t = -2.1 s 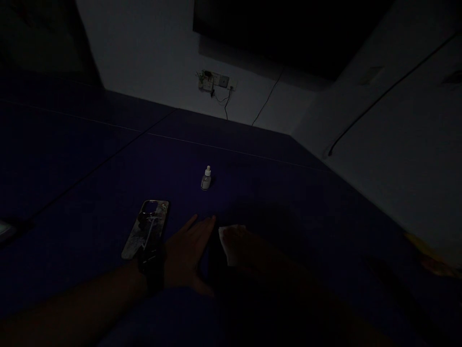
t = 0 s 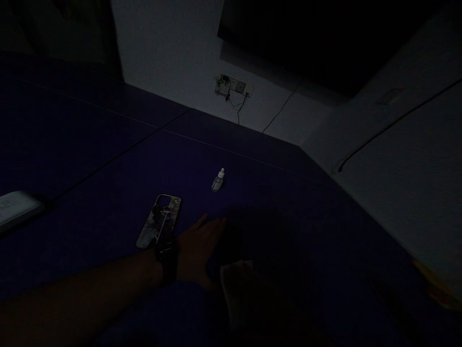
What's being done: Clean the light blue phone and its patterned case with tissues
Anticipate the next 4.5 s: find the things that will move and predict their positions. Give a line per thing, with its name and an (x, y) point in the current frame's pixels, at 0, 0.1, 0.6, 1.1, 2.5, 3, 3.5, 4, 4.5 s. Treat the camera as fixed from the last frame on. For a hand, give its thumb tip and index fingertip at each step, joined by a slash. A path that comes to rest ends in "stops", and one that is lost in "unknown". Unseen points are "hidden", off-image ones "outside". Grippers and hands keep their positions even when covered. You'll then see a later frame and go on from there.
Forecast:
white tissue: (235, 290) (240, 301) (248, 290) (240, 290) (228, 286) (232, 250) (234, 248) (238, 250) (241, 252)
left hand: (225, 297)/(231, 223) (224, 294)/(231, 222) (225, 295)/(231, 222) (220, 286)/(222, 227) (219, 279)/(221, 227) (219, 269)/(223, 226) (215, 251)/(222, 226) (212, 241)/(221, 224) (215, 246)/(220, 224)
right hand: (244, 324)/(236, 299) (245, 324)/(237, 300) (245, 325)/(235, 281) (250, 316)/(238, 282) (233, 314)/(220, 279) (236, 262)/(226, 240) (239, 257)/(228, 238) (242, 256)/(230, 240) (243, 257)/(231, 242)

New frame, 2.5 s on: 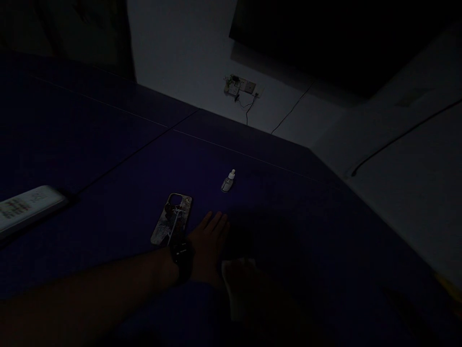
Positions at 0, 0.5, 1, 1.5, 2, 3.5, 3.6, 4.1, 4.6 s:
white tissue: (238, 286) (241, 251) (243, 249) (247, 251) (250, 254) (240, 246) (241, 255) (248, 252) (250, 252)
left hand: (229, 279)/(231, 227) (228, 269)/(232, 227) (223, 251)/(231, 226) (221, 241)/(229, 225) (224, 246)/(229, 224) (231, 288)/(230, 227) stops
right hand: (243, 315)/(231, 279) (245, 264)/(235, 241) (248, 258)/(237, 239) (251, 257)/(240, 241) (252, 259)/(241, 243) (243, 257)/(233, 236) (245, 262)/(232, 244) (250, 258)/(237, 240) (252, 255)/(237, 240)

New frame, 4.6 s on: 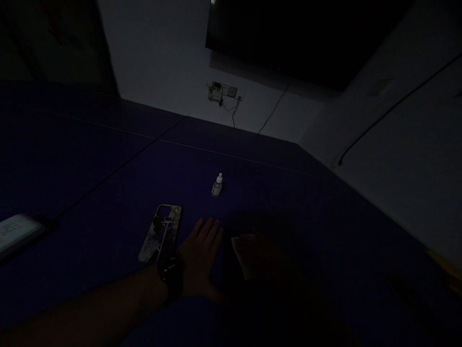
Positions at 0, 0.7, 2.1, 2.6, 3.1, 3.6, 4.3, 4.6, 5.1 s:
white tissue: (244, 255) (238, 242) (233, 254) (229, 260) (236, 281) (241, 282) (252, 293) (240, 291) (245, 286)
left hand: (230, 298)/(223, 232) (231, 299)/(224, 233) (227, 299)/(223, 234) (228, 300)/(223, 234) (229, 299)/(222, 233) (227, 301)/(223, 233) (225, 312)/(222, 232) unknown
right hand: (247, 258)/(231, 245) (244, 256)/(234, 233) (236, 274)/(226, 244) (231, 274)/(219, 252) (235, 287)/(220, 270) (237, 291)/(222, 275) (245, 303)/(229, 288) (240, 306)/(229, 290) (242, 301)/(233, 285)

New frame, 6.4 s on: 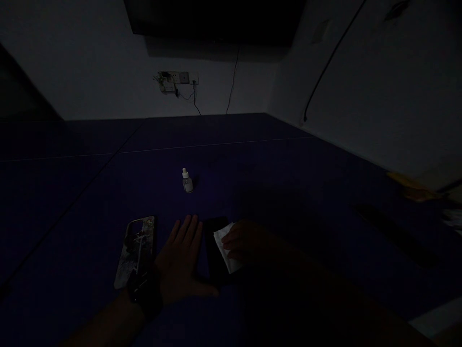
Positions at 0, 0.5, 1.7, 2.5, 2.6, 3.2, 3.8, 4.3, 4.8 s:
white tissue: (229, 247) (225, 239) (223, 234) (222, 231) (222, 241) (236, 264) (238, 233) stops
phone with black screen: (220, 251) (220, 251) (220, 251) (217, 250) (213, 257) (221, 270) (212, 243) stops
left hand: (215, 299)/(204, 225) (216, 298)/(204, 225) (220, 286)/(205, 225) (221, 283)/(208, 225) (219, 289)/(213, 227) (217, 290)/(222, 234) (210, 261)/(204, 237) stops
right hand: (224, 258)/(220, 254) (225, 248)/(219, 245) (222, 238)/(215, 236) (225, 241)/(215, 238) (226, 251)/(218, 249) (237, 274)/(228, 260) (232, 240)/(228, 237) (233, 237)/(229, 236) (232, 232)/(229, 232)

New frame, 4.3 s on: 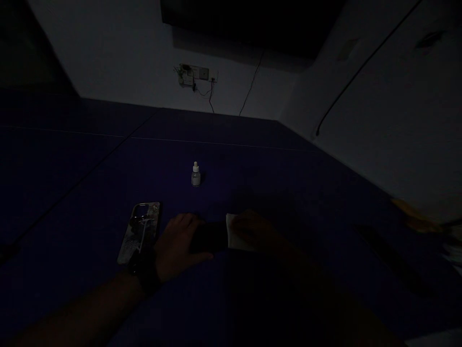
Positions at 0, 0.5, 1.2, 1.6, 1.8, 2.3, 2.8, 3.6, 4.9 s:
white tissue: (239, 233) (239, 231) (244, 235) (238, 244) (239, 232) (242, 235) (242, 243) (235, 233) (229, 234)
left hand: (210, 256)/(207, 230) (211, 255)/(207, 229) (203, 254)/(208, 221) (203, 254)/(208, 226) (202, 254)/(208, 227) (200, 253)/(207, 226) (201, 255)/(208, 227) (207, 258)/(209, 226) (206, 255)/(207, 229)
right hand: (234, 236)/(230, 235) (233, 231)/(230, 231) (238, 233)/(233, 233) (231, 242)/(229, 241) (232, 234)/(229, 234) (235, 236)/(232, 235) (233, 241)/(231, 241) (229, 230)/(225, 230) (239, 261)/(223, 236)

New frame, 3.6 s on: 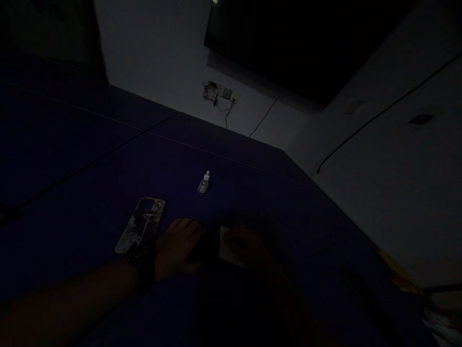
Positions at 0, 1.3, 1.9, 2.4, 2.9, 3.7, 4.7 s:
white tissue: (232, 248) (226, 247) (222, 267) (217, 256) (218, 251) (205, 252) (224, 240)
phone with black screen: (209, 246) (207, 244) (207, 246) (203, 248) (203, 245) (202, 239) (219, 230)
left hand: (199, 267)/(208, 235) (199, 263)/(206, 237) (198, 266)/(206, 238) (200, 265)/(206, 238) (199, 263)/(203, 234) (196, 253)/(206, 235) (215, 235)/(222, 223)
right hand: (226, 244)/(222, 243) (230, 277)/(220, 248) (226, 285)/(214, 258) (219, 279)/(209, 252) (225, 262)/(211, 245) (205, 278)/(200, 242) (213, 252)/(226, 228)

